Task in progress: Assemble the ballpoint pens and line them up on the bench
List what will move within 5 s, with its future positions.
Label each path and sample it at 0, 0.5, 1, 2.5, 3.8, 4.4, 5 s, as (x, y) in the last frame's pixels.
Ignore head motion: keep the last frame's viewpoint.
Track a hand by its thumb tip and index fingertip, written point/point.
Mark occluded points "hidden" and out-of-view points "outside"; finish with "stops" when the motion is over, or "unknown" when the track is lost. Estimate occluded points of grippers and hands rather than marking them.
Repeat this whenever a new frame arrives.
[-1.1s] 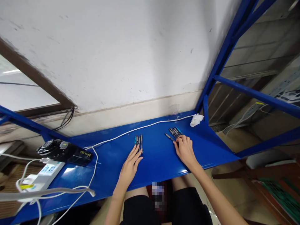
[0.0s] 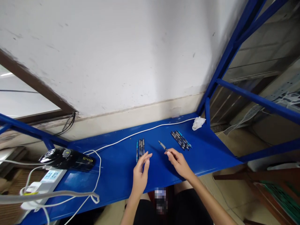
grey and black ballpoint pen: (165, 148) (156, 159) (154, 159) (153, 157) (153, 157) (149, 154) (149, 154)
left hand: (148, 161)/(148, 153) (147, 157)/(151, 153) (149, 157)/(150, 157) (151, 157)/(152, 158) (151, 157)/(151, 160) (144, 156)/(144, 155) (142, 156)/(142, 154)
right hand: (169, 153)/(166, 155) (159, 160)/(157, 166) (158, 163)/(155, 164) (159, 161)/(157, 161) (159, 160)/(157, 160) (162, 157)/(157, 153) (163, 156)/(160, 153)

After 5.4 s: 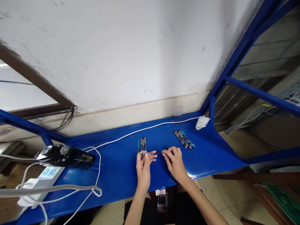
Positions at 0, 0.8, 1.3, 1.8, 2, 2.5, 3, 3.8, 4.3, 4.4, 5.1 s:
grey and black ballpoint pen: (151, 153) (151, 153) (156, 155) (156, 156) stops
left hand: (147, 154)/(147, 153) (144, 154)/(144, 153) (155, 156)/(154, 154) (158, 157)/(157, 155) stops
right hand: (165, 155)/(162, 152) (165, 155)/(163, 152) (163, 158)/(162, 157) (163, 158)/(158, 156) (163, 158)/(158, 156) (164, 158)/(160, 157) (162, 159)/(160, 157) (163, 160)/(159, 158) stops

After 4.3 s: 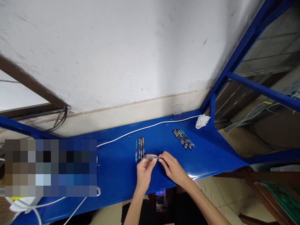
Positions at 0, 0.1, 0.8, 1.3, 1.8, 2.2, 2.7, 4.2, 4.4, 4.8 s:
right hand: (161, 161)/(157, 160) (161, 161)/(157, 159) (160, 161)/(158, 161) (160, 161)/(158, 162) (160, 161)/(159, 163) (161, 161)/(159, 165) (160, 162)/(160, 163) (163, 158)/(163, 165) (163, 158)/(161, 160) (163, 156)/(164, 165)

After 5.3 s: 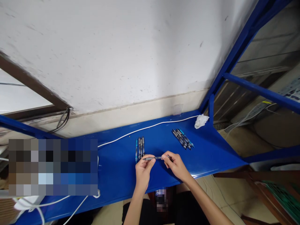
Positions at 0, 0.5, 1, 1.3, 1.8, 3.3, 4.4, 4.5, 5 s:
grey and black ballpoint pen: (156, 158) (156, 159) (156, 159) (159, 158) (171, 138) (165, 165) (145, 142) stops
left hand: (155, 159)/(153, 157) (155, 159)/(154, 158) (154, 159)/(154, 158) (157, 161)/(156, 157) (147, 157)/(151, 155) (166, 167)/(167, 161) (149, 159)/(151, 147) stops
right hand: (162, 156)/(163, 163) (163, 156)/(164, 165) (162, 158)/(162, 162) (165, 155)/(165, 157) (178, 127)/(178, 135) (170, 156)/(164, 161) (156, 153)/(150, 147) (164, 148)/(160, 143) (178, 145)/(178, 143)

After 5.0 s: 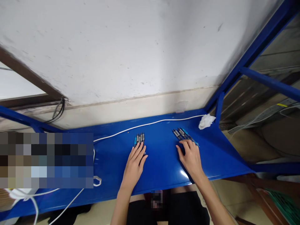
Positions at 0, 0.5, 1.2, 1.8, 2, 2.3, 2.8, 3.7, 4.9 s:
grey and black ballpoint pen: (177, 135) (177, 141) (185, 146) (154, 158) (146, 163) (145, 164) (147, 161) (148, 164) (140, 163)
left hand: (146, 157)/(147, 146) (141, 157)/(141, 147) (133, 153)/(133, 144) (139, 158)/(141, 148) (140, 157)/(144, 147) (142, 156)/(146, 154) (144, 157)/(143, 150) (148, 158)/(149, 158) (132, 156)/(134, 155)
right hand: (179, 146)/(179, 143) (182, 145)/(180, 142) (185, 147)/(184, 144) (159, 155)/(156, 157) (154, 158)/(151, 164) (152, 161)/(151, 168) (152, 161)/(150, 160) (157, 160)/(154, 158) (162, 155)/(156, 153)

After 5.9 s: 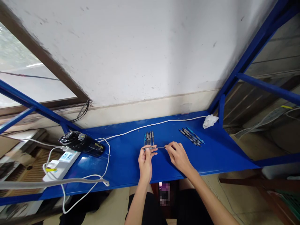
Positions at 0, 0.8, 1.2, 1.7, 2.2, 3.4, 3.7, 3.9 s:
grey and black ballpoint pen: (154, 148) (156, 150) (157, 151) stops
left hand: (148, 148)/(150, 147) (154, 149)/(156, 147) (157, 151)/(158, 148) (159, 152)/(159, 149) (160, 152)/(160, 149) (158, 152)/(159, 150) stops
right hand: (169, 149)/(164, 147) (167, 151)/(164, 149) (166, 153)/(162, 147) stops

